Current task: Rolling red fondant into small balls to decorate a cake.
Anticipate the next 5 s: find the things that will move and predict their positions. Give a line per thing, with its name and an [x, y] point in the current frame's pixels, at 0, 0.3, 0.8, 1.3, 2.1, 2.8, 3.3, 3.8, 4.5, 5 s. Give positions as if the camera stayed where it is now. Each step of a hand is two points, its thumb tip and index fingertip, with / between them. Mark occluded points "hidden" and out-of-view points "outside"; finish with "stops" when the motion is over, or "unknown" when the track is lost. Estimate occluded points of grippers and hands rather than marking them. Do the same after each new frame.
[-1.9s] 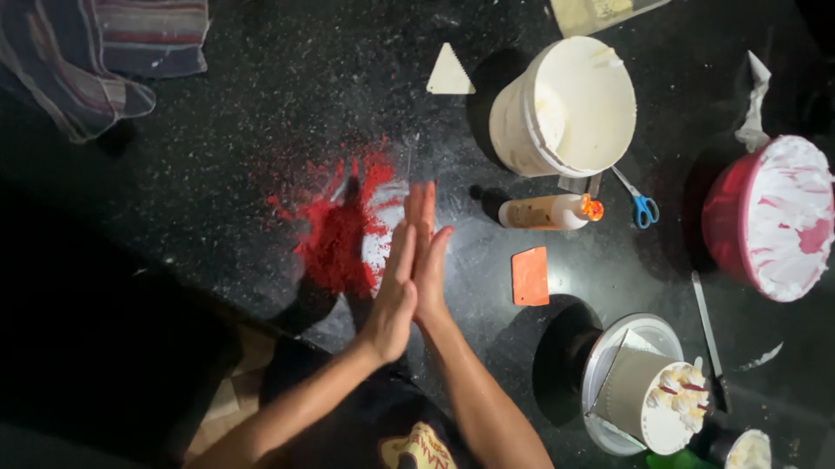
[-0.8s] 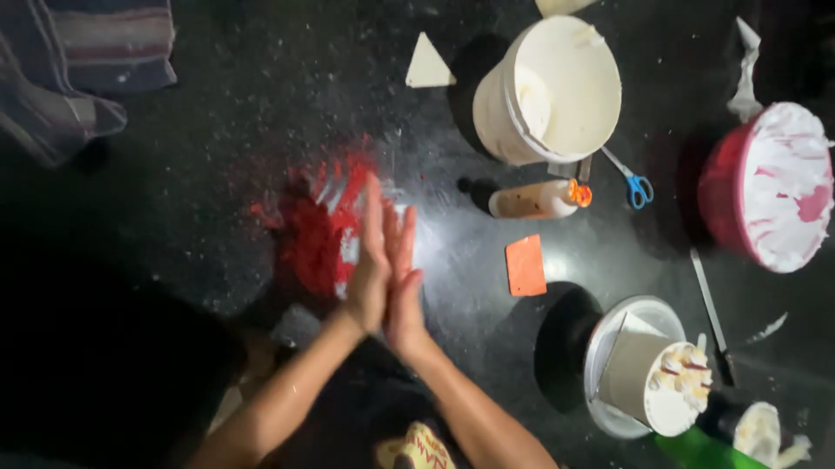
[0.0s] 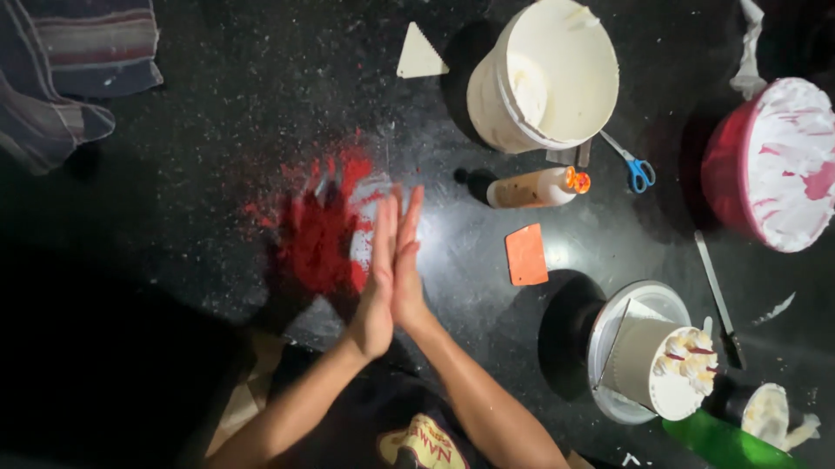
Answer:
red fondant piece: hidden hidden hidden hidden hidden hidden [366, 270] [389, 265] [409, 289] [426, 270]
left hand: [371, 266]/[371, 198] [382, 285]/[381, 211] [362, 253]/[354, 182] [325, 234]/[394, 196] [372, 269]/[372, 199] [361, 269]/[367, 209] [288, 221]/[358, 177] [363, 234]/[388, 208] [395, 288]/[405, 280] [373, 250]/[390, 268]
right hand: [420, 251]/[420, 188] [425, 243]/[430, 181] [435, 271]/[423, 201] [423, 252]/[433, 191] [426, 246]/[430, 187] [415, 251]/[430, 189] [465, 243]/[418, 192] [393, 281]/[397, 254] [407, 300]/[411, 284] [430, 269]/[423, 264]

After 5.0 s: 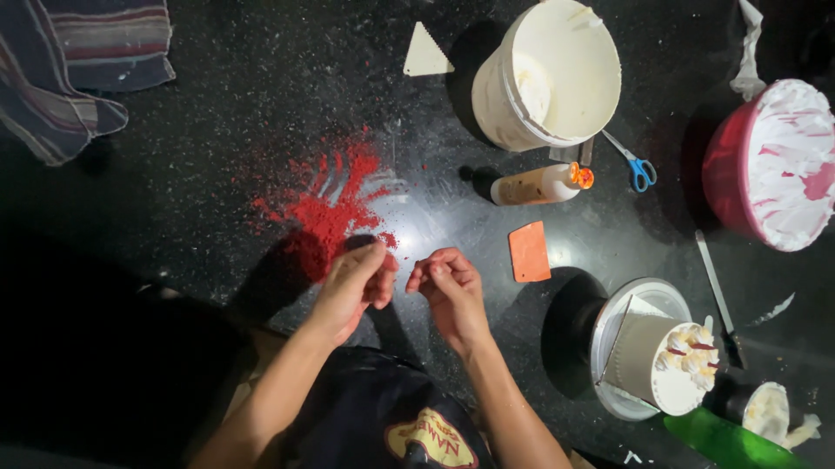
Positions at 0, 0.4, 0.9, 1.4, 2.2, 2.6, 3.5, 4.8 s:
red fondant piece: [432, 266] [440, 263] [449, 260] hidden hidden [443, 339] hidden hidden
left hand: [380, 246]/[397, 264] [366, 249]/[376, 275] [378, 260]/[386, 258] [355, 267]/[364, 257] [415, 287]/[418, 268] [432, 329]/[443, 280] [330, 237]/[342, 244] [352, 205]/[375, 190]
right hand: [436, 264]/[429, 259] [469, 251]/[438, 268] [455, 259]/[438, 262] [439, 280]/[438, 268] [448, 348]/[421, 276] [482, 327]/[443, 275] [394, 266]/[395, 273] [368, 234]/[377, 203]

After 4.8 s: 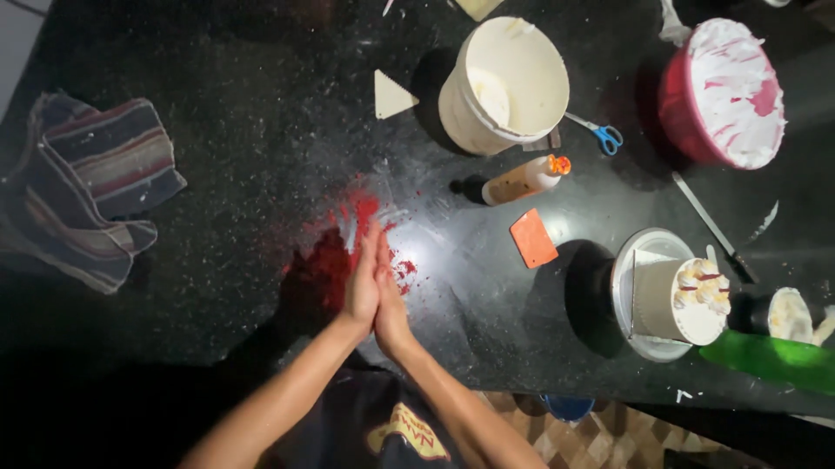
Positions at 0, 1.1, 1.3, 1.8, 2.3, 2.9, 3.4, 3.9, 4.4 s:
left hand: [364, 243]/[377, 223] [368, 252]/[372, 223] [301, 207]/[297, 192] [323, 240]/[333, 233] [348, 218]/[407, 211] [393, 263]/[385, 226] [400, 279]/[393, 236] [381, 261]/[374, 212] [355, 233]/[349, 189]
right hand: [385, 263]/[383, 235] [390, 241]/[389, 212] [360, 285]/[352, 264] [381, 274]/[374, 266] [375, 289]/[380, 285] [421, 247]/[397, 223] [405, 238]/[400, 207] [399, 239]/[404, 201] [412, 262]/[398, 215]

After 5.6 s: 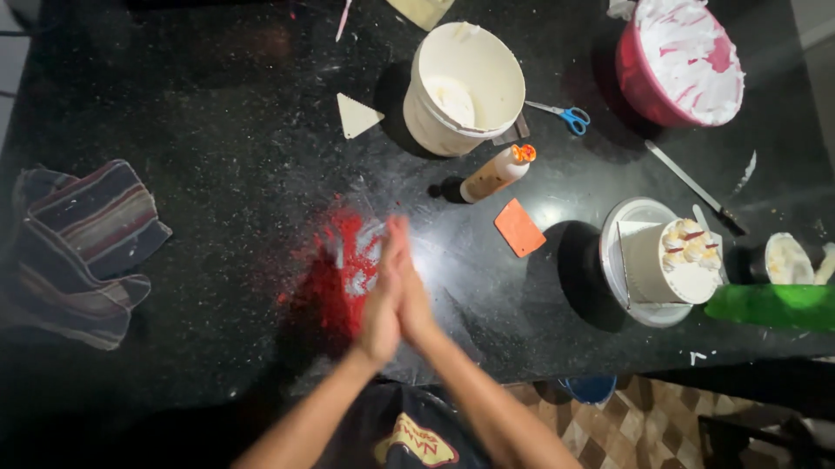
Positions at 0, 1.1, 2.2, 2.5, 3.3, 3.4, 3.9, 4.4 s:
left hand: [387, 274]/[397, 229] [339, 247]/[324, 204] [399, 268]/[395, 237] [373, 261]/[359, 228] [395, 312]/[369, 244] [391, 305]/[364, 234] [394, 310]/[369, 228] [384, 323]/[353, 217]
right hand: [401, 262]/[397, 225] [376, 276]/[362, 252] [405, 281]/[382, 257] [386, 282]/[378, 255] [411, 249]/[394, 220] [405, 259]/[392, 226] [433, 268]/[413, 215] [430, 281]/[420, 214]

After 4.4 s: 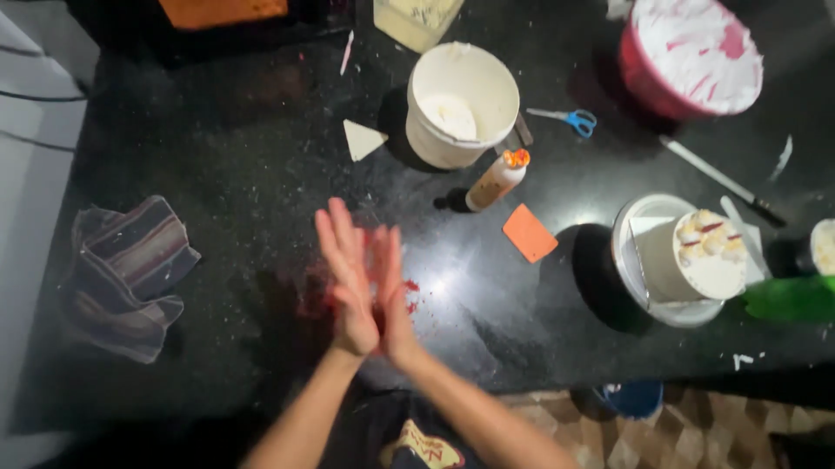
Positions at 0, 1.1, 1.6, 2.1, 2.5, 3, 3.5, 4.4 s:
red fondant piece: hidden [394, 303] [381, 306] [395, 301] [398, 303] [410, 305] [416, 290] [421, 292]
left hand: [359, 313]/[340, 222] [383, 333]/[372, 224] [355, 248]/[350, 208] [395, 308]/[397, 282] [395, 311]/[398, 287] [399, 314]/[403, 294] [372, 286]/[389, 282] [374, 295]/[380, 282]
right hand: [413, 277]/[409, 218] [400, 288]/[405, 244] [398, 282]/[362, 280] [411, 295]/[391, 295] [406, 314]/[402, 291] [411, 312]/[409, 300] [430, 286]/[408, 289] [435, 285]/[425, 285]

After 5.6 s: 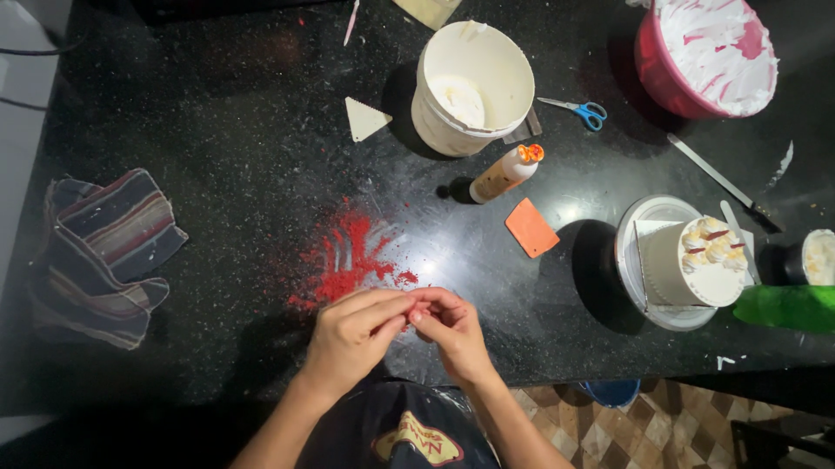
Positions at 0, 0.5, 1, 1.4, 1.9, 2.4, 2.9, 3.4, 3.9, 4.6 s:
red fondant piece: [417, 306] [420, 310] [433, 281] [440, 266] hidden hidden hidden hidden hidden hidden
left hand: [402, 314]/[409, 296] [406, 321]/[413, 308] [394, 302]/[404, 288] [390, 298]/[397, 292] [376, 287]/[388, 290] [397, 307]/[407, 308] [448, 325]/[450, 326] [484, 323]/[481, 320] [481, 297]/[482, 292] [495, 278]/[498, 269]
right hand: [414, 314]/[408, 298] [413, 318]/[411, 306] [434, 289]/[423, 280] [448, 264]/[437, 264] [464, 269]/[449, 275] [479, 297]/[466, 301] [536, 320]/[517, 329] [558, 344]/[548, 345] [551, 332]/[546, 329] [549, 304]/[541, 295]

